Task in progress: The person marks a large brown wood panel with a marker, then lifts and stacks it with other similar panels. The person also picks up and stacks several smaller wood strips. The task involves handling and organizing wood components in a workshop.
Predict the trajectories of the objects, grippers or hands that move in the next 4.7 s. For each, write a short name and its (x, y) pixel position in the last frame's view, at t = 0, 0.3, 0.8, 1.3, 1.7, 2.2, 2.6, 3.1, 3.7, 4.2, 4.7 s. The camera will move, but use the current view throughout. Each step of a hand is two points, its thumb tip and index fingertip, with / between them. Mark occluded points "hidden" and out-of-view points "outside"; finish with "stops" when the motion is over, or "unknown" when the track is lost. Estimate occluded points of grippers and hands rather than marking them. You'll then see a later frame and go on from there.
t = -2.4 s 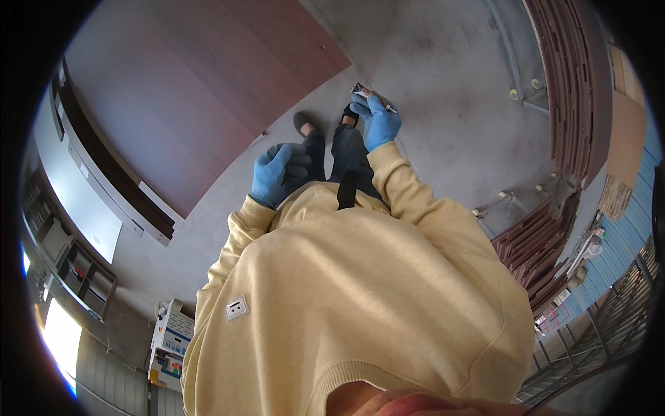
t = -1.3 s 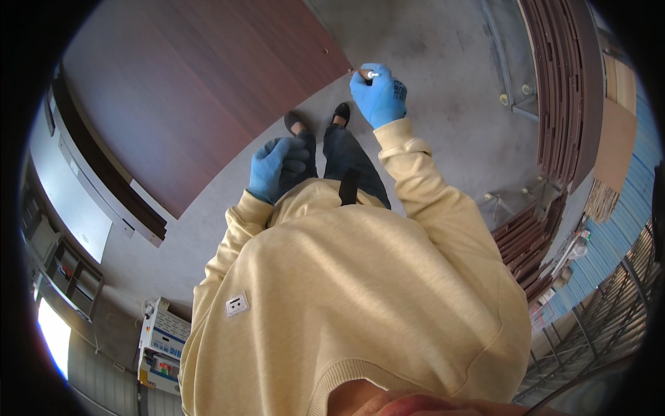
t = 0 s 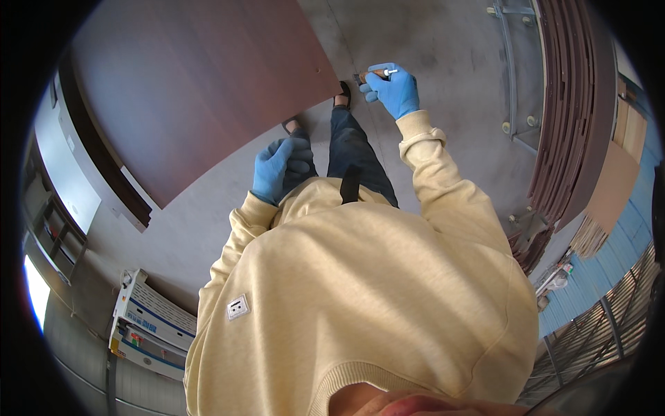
brown touch-up marker with small scraper: (376, 75) (357, 78) (350, 77) (358, 80) (359, 74) (365, 72) (362, 73) (384, 64) outside outside hidden
left hand: (290, 141)/(304, 143) (306, 130)/(318, 132) (312, 121)/(325, 123) (320, 120)/(333, 121) (331, 122)/(343, 123) (328, 128)/(339, 128) (329, 129)/(342, 127) (324, 109)/(332, 107) (316, 31)/(265, 38) outside/(216, 42) unknown
right hand: (369, 72)/(369, 67) (350, 79)/(352, 74) (346, 76)/(349, 71) (350, 82)/(354, 75) (350, 77)/(351, 73) (354, 74)/(355, 71) (351, 74)/(352, 71) (373, 64)/(374, 62) outside outside unknown

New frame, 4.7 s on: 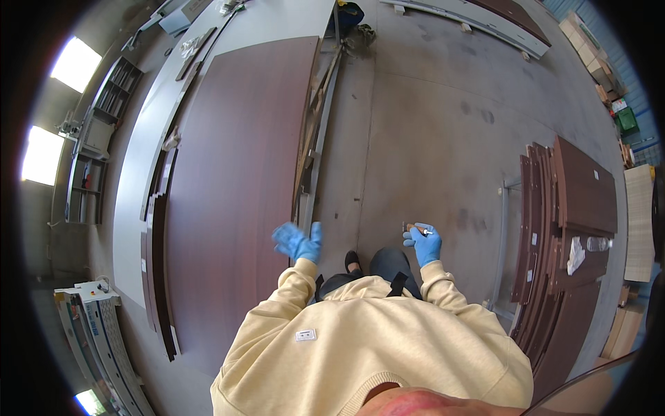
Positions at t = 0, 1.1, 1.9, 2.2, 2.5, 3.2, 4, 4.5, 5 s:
brown touch-up marker with small scraper: (417, 229) (357, 20) outside outside outside outside outside outside outside
left hand: (318, 226)/(291, 226) (303, 45)/(285, 51) (281, 45)/(267, 54) (283, 47)/(268, 52) (283, 48)/(268, 53) (269, 13)/(260, 14) outside outside outside
right hand: (413, 227)/(415, 225) (355, 20)/(354, 21) outside outside outside outside/(296, 1) outside outside outside

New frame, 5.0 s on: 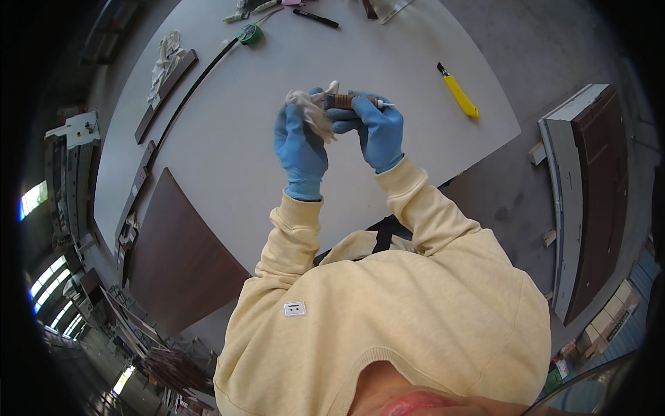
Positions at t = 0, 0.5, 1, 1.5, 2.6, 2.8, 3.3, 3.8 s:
brown touch-up marker with small scraper: (356, 102) (361, 120) (381, 101) (372, 44) hidden hidden hidden hidden
stained off-white rag: (313, 109) (333, 112) (293, 53) (297, 18) hidden hidden hidden hidden
left hand: (293, 106)/(299, 94) (331, 105)/(334, 106) (290, 41)/(284, 39) (270, 153)/(261, 145) (236, 333)/(238, 328) (215, 329)/(218, 323) (193, 328)/(199, 320) (180, 332)/(183, 322)
right hand: (361, 98)/(345, 98) (358, 120)/(353, 117) (382, 98)/(375, 96) (381, 40)/(365, 40) (228, 301)/(218, 298) (217, 305)/(207, 302) (206, 317)/(196, 313) (219, 316)/(226, 311)

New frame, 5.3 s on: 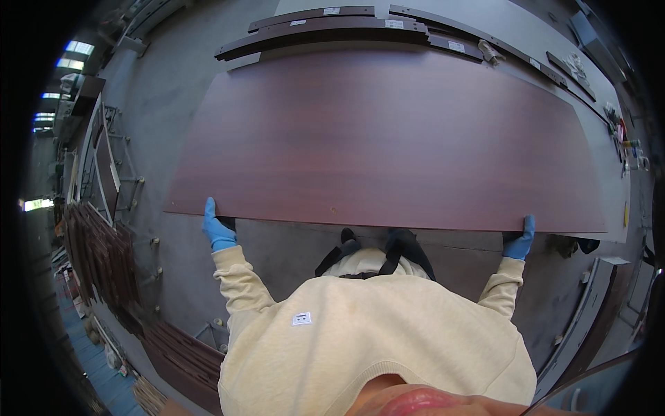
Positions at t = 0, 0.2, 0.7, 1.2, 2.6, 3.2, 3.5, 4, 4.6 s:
large brown wood panel: (379, 140) (382, 137) (384, 107) (330, 81) (291, 43) (309, 36) (298, 32) (359, 39) (522, 289)
left hand: (209, 197)/(213, 193) (181, 192)/(185, 189) (132, 169)/(137, 171) (101, 152)/(112, 159) (215, 101)/(236, 90) unknown
right hand: (532, 217)/(525, 209) (566, 206)/(554, 197) (566, 163)/(608, 155) (563, 124)/(594, 106) outside outside (151, 5)/outside unknown

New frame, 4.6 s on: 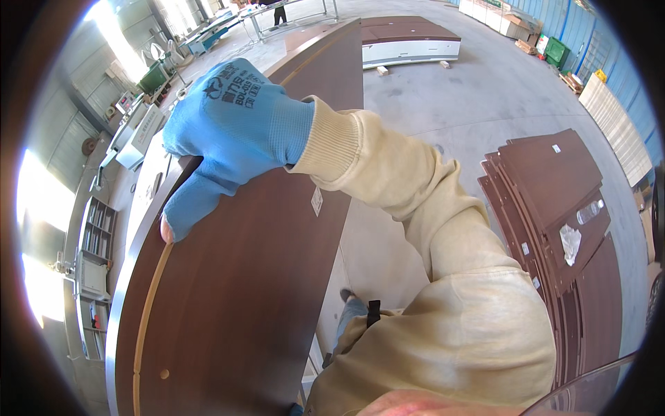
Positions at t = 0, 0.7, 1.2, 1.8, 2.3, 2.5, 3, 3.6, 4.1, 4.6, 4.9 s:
large brown wood panel: (234, 286) (331, 55) (369, 30) (407, 17) (431, 29) (440, 31) (472, 42) (495, 46) (501, 43) (491, 34) (481, 26)
right hand: (184, 252)/(202, 154) (342, 28)/(359, 25) (389, 9)/(400, 14) (438, 3)/(447, 9) (466, 20)/(472, 26) (478, 26)/(484, 33) (510, 43)/(515, 51) (525, 46)/(531, 53) (531, 46)/(536, 52) (516, 33)/(520, 37) (502, 21)/(506, 25)

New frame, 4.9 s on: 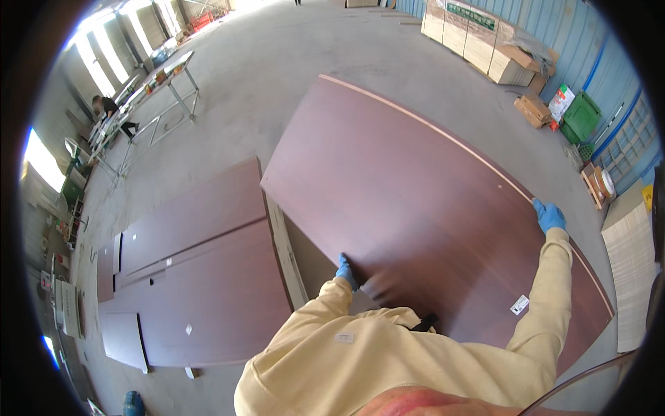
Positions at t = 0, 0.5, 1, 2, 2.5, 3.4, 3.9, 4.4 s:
large brown wood panel: (421, 224) (380, 131) (323, 93) (230, 128) (213, 138) (199, 167) (179, 172) (183, 177)
left hand: (342, 250)/(358, 264) (314, 191)/(329, 197) (279, 164)/(290, 157) (262, 170)/(270, 167) (278, 146)/(277, 149) (265, 137)/(259, 147) unknown
right hand: (535, 198)/(544, 212) (424, 76)/(436, 83) (324, 41)/(333, 42) (205, 88)/(209, 86) (169, 132)/(169, 132) (153, 188)/(149, 193) (142, 202)/(139, 210) (146, 200)/(141, 207)

